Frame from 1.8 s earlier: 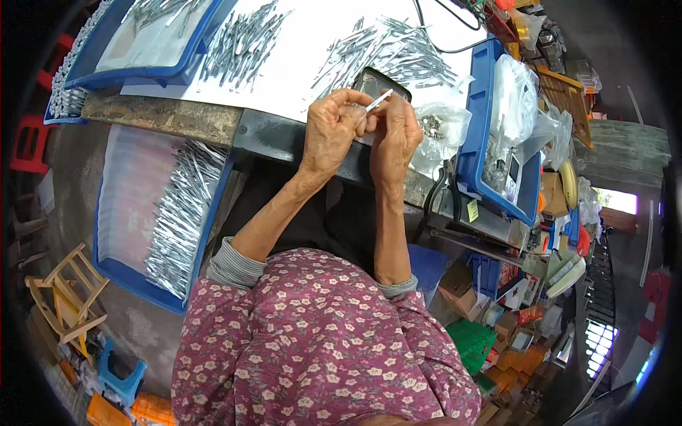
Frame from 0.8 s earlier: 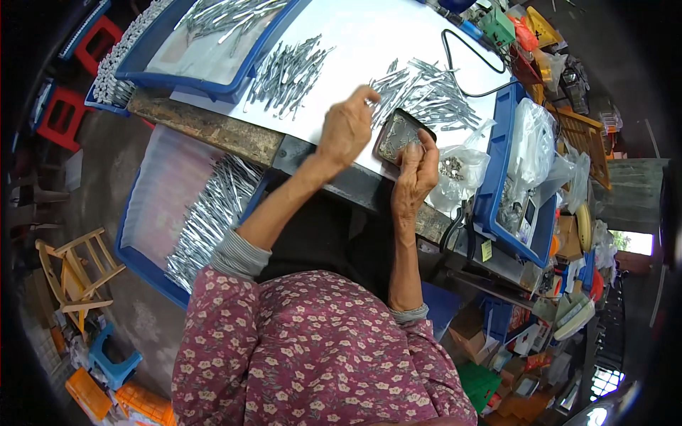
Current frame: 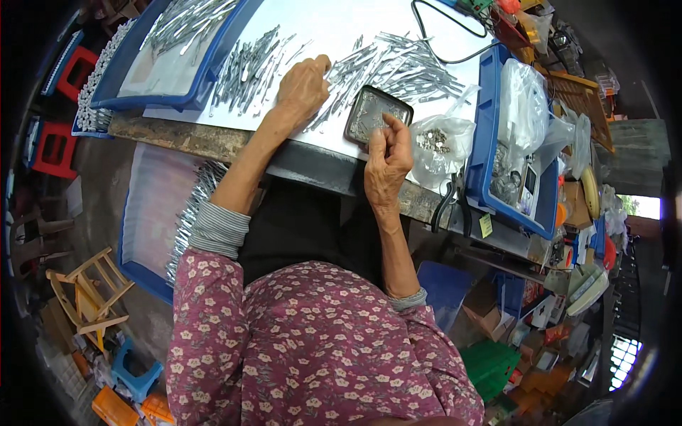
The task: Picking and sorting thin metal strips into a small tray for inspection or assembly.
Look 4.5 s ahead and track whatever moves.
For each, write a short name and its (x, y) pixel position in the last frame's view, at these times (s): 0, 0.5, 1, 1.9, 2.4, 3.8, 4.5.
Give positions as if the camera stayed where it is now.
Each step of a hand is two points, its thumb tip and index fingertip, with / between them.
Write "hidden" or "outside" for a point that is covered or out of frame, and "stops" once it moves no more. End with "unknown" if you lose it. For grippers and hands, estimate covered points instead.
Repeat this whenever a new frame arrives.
thin silver metal strip: hidden (331, 57) (339, 63) (371, 100) (373, 101) (377, 115) (381, 120)
left hand: (323, 79)/(322, 69) (311, 75)/(320, 72) (319, 80)/(328, 73) (368, 122)/(372, 120) (368, 122)/(371, 118) (360, 129)/(362, 124) (364, 133)/(366, 128)
right hand: (377, 130)/(383, 118) (379, 129)/(380, 121) (371, 130)/(376, 127) (375, 129)/(379, 129) (376, 134)/(379, 132) (378, 126)/(376, 130) (382, 133)/(382, 137)

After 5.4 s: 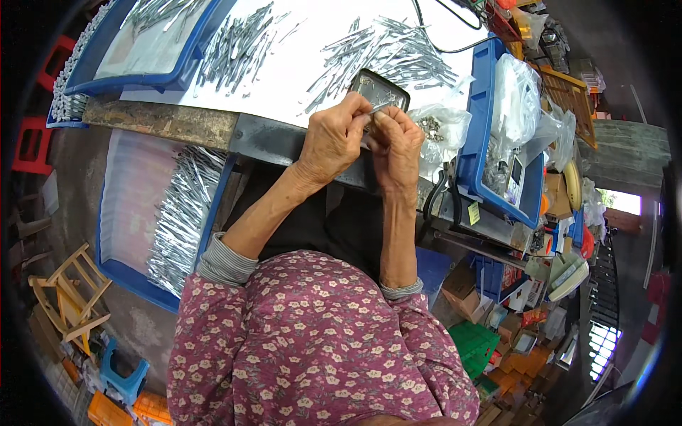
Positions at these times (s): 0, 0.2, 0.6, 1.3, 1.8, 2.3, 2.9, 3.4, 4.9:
thin silver metal strip: (379, 108) (378, 110) (375, 104) (368, 102) (365, 103) (366, 103) (370, 108) (365, 104) (371, 109)
left hand: (364, 116)/(364, 112) (363, 115)/(365, 111) (356, 113)/(362, 113) (356, 115)/(360, 105) (349, 116)/(358, 110) (349, 118)/(355, 111) (353, 121)/(357, 116) (350, 119)/(357, 111) (358, 121)/(364, 115)
right hand: (381, 115)/(377, 118) (385, 116)/(378, 118) (440, 127)/(437, 122) (424, 130)/(425, 131) (429, 128)/(428, 130) (428, 128)/(428, 128) (422, 125)/(425, 128) (422, 124)/(427, 130) (373, 121)/(379, 113)

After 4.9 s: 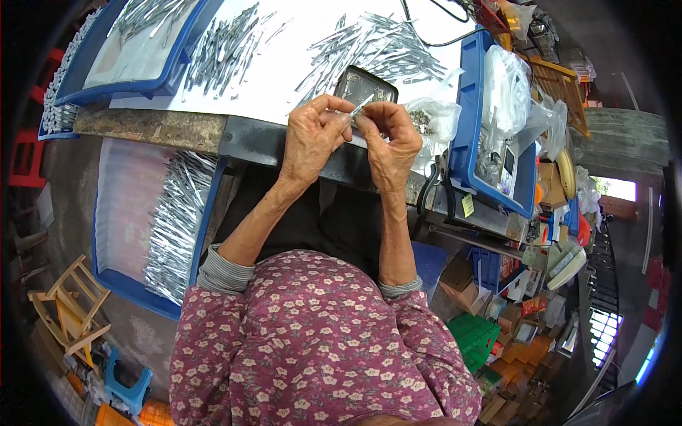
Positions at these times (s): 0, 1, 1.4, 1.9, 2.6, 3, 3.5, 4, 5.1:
right hand: (362, 117)/(368, 109) (360, 110)/(373, 94) (359, 105)/(364, 93) (360, 106)/(366, 95) (356, 109)/(369, 93) (359, 107)/(365, 96) (362, 104)/(363, 96) (363, 101)/(365, 97) (360, 101)/(375, 86)

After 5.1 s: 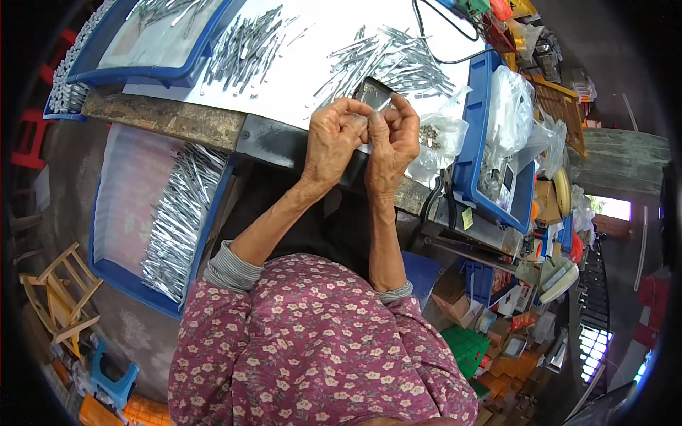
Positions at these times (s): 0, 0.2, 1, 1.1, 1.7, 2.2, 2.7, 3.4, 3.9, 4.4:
thin silver metal strip: (380, 108) (385, 111) hidden hidden hidden (325, 31) stops
thin silver metal strip: hidden hidden hidden hidden hidden hidden hidden (352, 66) (372, 84) (382, 95)
left hand: (365, 119)/(370, 117) (368, 122)/(373, 121) (328, 46)/(334, 38) (312, 36)/(320, 27) (346, 42)/(344, 39) (340, 60)/(347, 53) (327, 70)/(325, 68) (330, 78)/(334, 76) (365, 93)/(363, 99) (379, 109)/(377, 105)
right hand: (377, 112)/(391, 98) (385, 112)/(400, 101) (385, 116)/(392, 101) (382, 120)/(391, 105) (393, 128)/(396, 115) (388, 115)/(388, 101) (379, 131)/(386, 119) (378, 123)/(386, 122) (389, 118)/(389, 120) (385, 122)/(387, 122)

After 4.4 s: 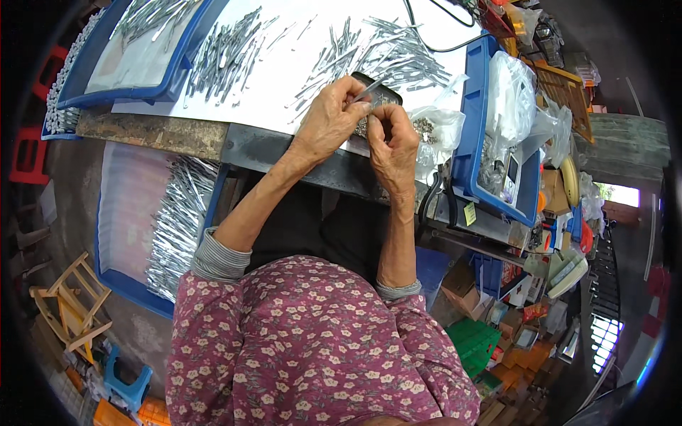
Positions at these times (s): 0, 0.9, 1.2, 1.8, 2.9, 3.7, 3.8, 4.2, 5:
thin silver metal strip: (368, 91) (362, 92) (361, 92) (368, 102) (370, 109) (366, 111) (366, 113) stops
left hand: (366, 106)/(364, 102) (355, 109)/(368, 104) (350, 110)/(357, 108) (353, 118)/(358, 113) (353, 120)/(353, 117) (352, 120)/(356, 124) (358, 120)/(359, 120) (353, 121)/(354, 125) (352, 127)/(357, 120)
right hand: (373, 119)/(375, 119) (383, 105)/(380, 110) (377, 110)/(375, 106) (372, 114)/(377, 109) (373, 117)/(382, 111) (383, 99)/(371, 105) (383, 98)/(371, 106) (380, 97)/(375, 108) (426, 131)/(424, 126)

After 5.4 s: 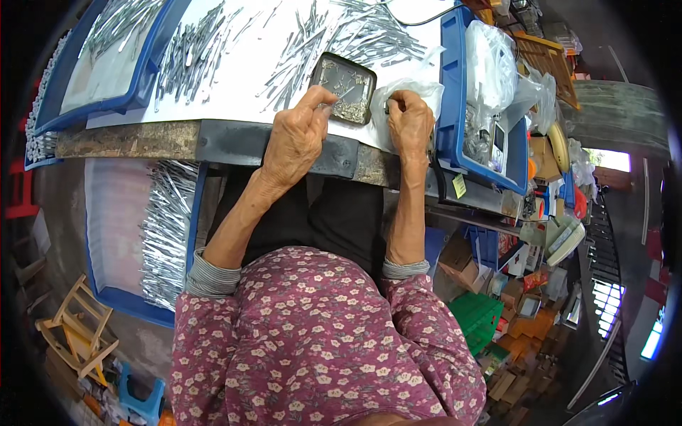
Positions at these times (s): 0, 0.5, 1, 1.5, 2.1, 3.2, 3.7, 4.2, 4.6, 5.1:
thin silver metal strip: (341, 97) (337, 98) (339, 96) (339, 96) (336, 95) (322, 82) (325, 84) (330, 85) (338, 87) (332, 67)
left hand: (327, 109)/(333, 105) (325, 109)/(331, 105) (330, 106)/(333, 100) (329, 106)/(333, 101) (325, 105)/(330, 99) (309, 95)/(315, 94) (316, 94)/(320, 91) (315, 96)/(322, 95) (324, 103)/(329, 103) (316, 75)/(322, 76)
right hand: (394, 99)/(395, 96) (395, 102)/(398, 106) (391, 103)/(399, 106) (361, 107)/(362, 104) (338, 106)/(345, 98) (328, 92)/(337, 80) (335, 82)/(335, 76) (341, 84)/(341, 75) (337, 91)/(353, 75) (350, 78)/(354, 61)

